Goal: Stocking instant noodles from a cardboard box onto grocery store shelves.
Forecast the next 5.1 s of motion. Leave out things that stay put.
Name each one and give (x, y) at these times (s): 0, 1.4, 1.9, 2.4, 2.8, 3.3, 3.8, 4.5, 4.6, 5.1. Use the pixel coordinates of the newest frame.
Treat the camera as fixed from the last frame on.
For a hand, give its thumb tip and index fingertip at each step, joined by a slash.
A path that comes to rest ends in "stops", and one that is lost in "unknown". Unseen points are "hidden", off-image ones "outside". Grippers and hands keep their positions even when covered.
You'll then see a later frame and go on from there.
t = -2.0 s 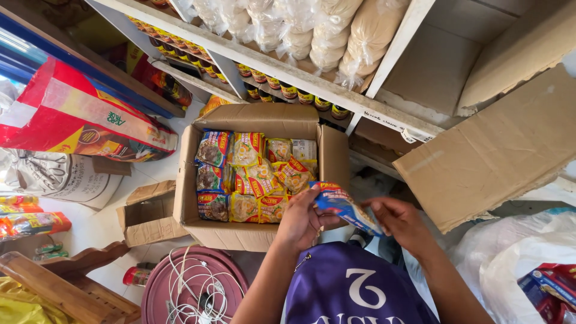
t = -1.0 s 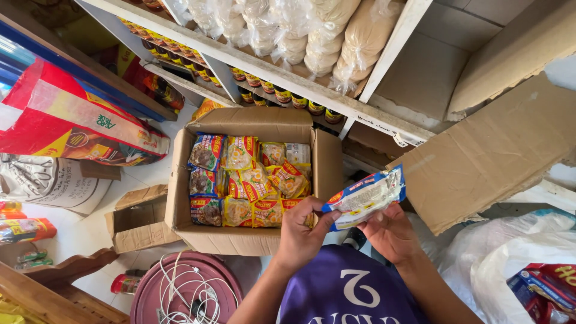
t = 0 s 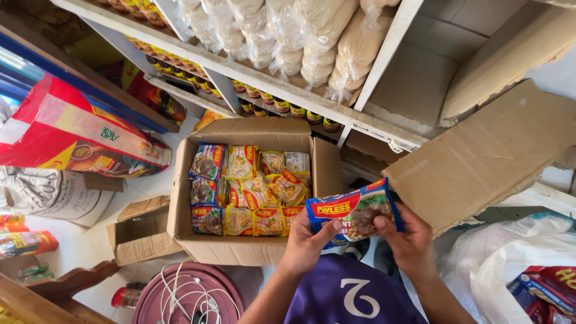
blue Payless instant noodle packet: (206, 191) hidden hidden hidden hidden (200, 186) (214, 157) (330, 214) (336, 214) (352, 226)

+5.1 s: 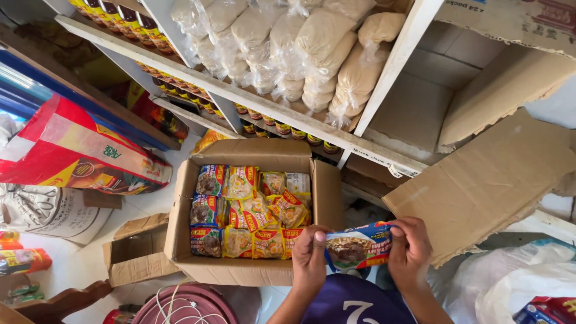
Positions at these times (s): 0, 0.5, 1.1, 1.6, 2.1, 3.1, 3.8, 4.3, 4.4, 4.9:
blue Payless instant noodle packet: (358, 247) (362, 257) (383, 247) (378, 261) (374, 262) (367, 236) (372, 246) (373, 232) (376, 226) (384, 245)
left hand: (322, 234)/(331, 235) (365, 273)/(373, 252) (362, 257)/(352, 248) (346, 246)/(354, 242) (331, 231)/(336, 249) (353, 252)/(360, 237) (348, 248)/(343, 208) (362, 272)/(381, 236) (368, 282)/(391, 251) (352, 243)/(354, 235)
right hand: (395, 228)/(391, 223) (365, 257)/(372, 230) (414, 253)/(401, 241) (420, 252)/(406, 250) (415, 244)/(407, 260) (404, 248)/(417, 226) (406, 246)/(418, 220) (376, 301)/(385, 231) (362, 290)/(378, 231) (404, 262)/(398, 244)

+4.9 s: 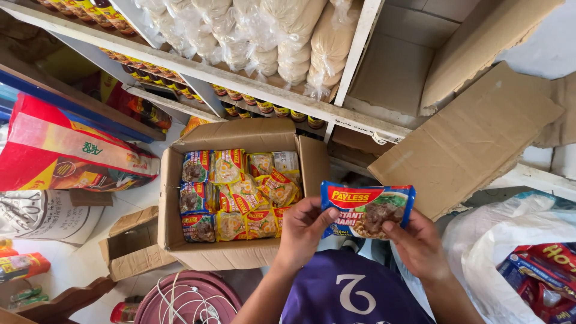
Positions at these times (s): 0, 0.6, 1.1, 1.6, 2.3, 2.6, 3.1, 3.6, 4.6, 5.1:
blue Payless instant noodle packet: (367, 212) (398, 190) outside hidden hidden hidden hidden hidden hidden hidden
blue Payless instant noodle packet: (196, 197) hidden hidden hidden hidden hidden hidden (194, 194) (310, 202) (326, 208)
left hand: (334, 213)/(336, 205) (370, 205)/(368, 166) unknown
right hand: (389, 226)/(383, 210) (419, 207)/(432, 177) outside unknown

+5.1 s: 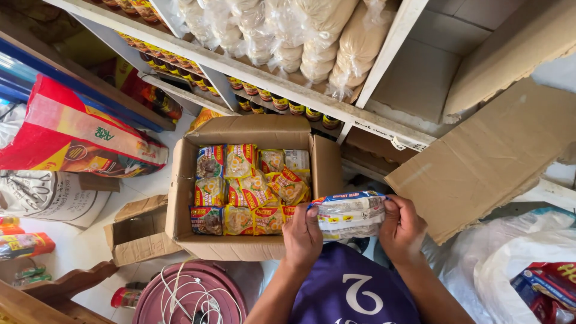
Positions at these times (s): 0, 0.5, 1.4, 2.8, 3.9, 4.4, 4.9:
blue Payless instant noodle packet: (349, 216) (350, 228) (343, 221) (368, 198) (366, 217) (369, 226) (366, 232)
left hand: (313, 208)/(315, 209) (313, 219)/(319, 213) (300, 211)/(308, 211) (336, 220)/(320, 193) (332, 215)/(340, 202) (350, 243)/(348, 218) (344, 225)/(331, 193)
right hand: (390, 201)/(389, 198) (393, 206)/(387, 200) (381, 215)/(381, 221) (398, 221)/(394, 197) (405, 215)/(406, 218) (391, 236)/(394, 215) (393, 223)/(400, 190)

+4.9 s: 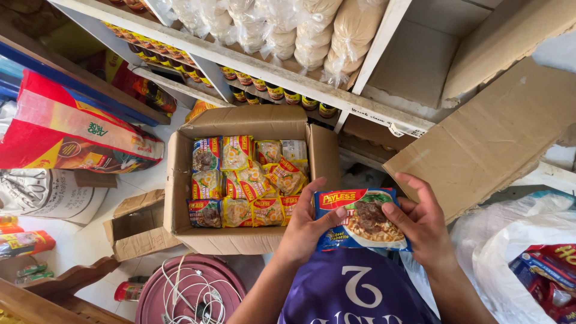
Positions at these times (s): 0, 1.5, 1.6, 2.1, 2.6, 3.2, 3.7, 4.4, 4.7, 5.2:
blue Payless instant noodle packet: (362, 220) outside outside hidden hidden hidden hidden hidden hidden hidden
blue Payless instant noodle packet: (206, 154) (206, 154) (206, 154) (206, 154) (206, 154) (206, 154) (206, 154) (203, 154) (207, 167) (329, 235)
right hand: (389, 210)/(396, 176) outside outside unknown

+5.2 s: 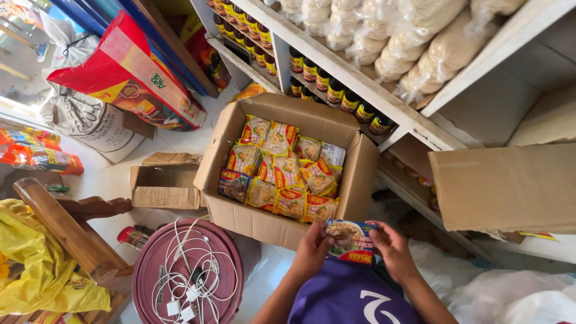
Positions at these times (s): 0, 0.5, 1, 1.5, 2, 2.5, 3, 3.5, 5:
blue Payless instant noodle packet: (350, 241) (389, 261) (392, 259) (414, 271) (425, 254) (425, 269) (421, 261) (420, 271) (433, 261)
left hand: (331, 241)/(326, 240) (373, 250)/(366, 254) (377, 236)/(373, 245) (385, 251)/(380, 236) (413, 255)/(405, 231) (404, 244)/(406, 241) (388, 230)/(393, 231) (383, 223)/(388, 229) (418, 265)/(416, 232)
right hand: (372, 234)/(366, 224) (413, 262)/(414, 254) (412, 270)/(408, 267) (440, 270)/(437, 266) (431, 276)/(435, 249) (430, 282)/(433, 257) (444, 275)/(443, 273) (440, 285)/(448, 295) (437, 295)/(471, 278)

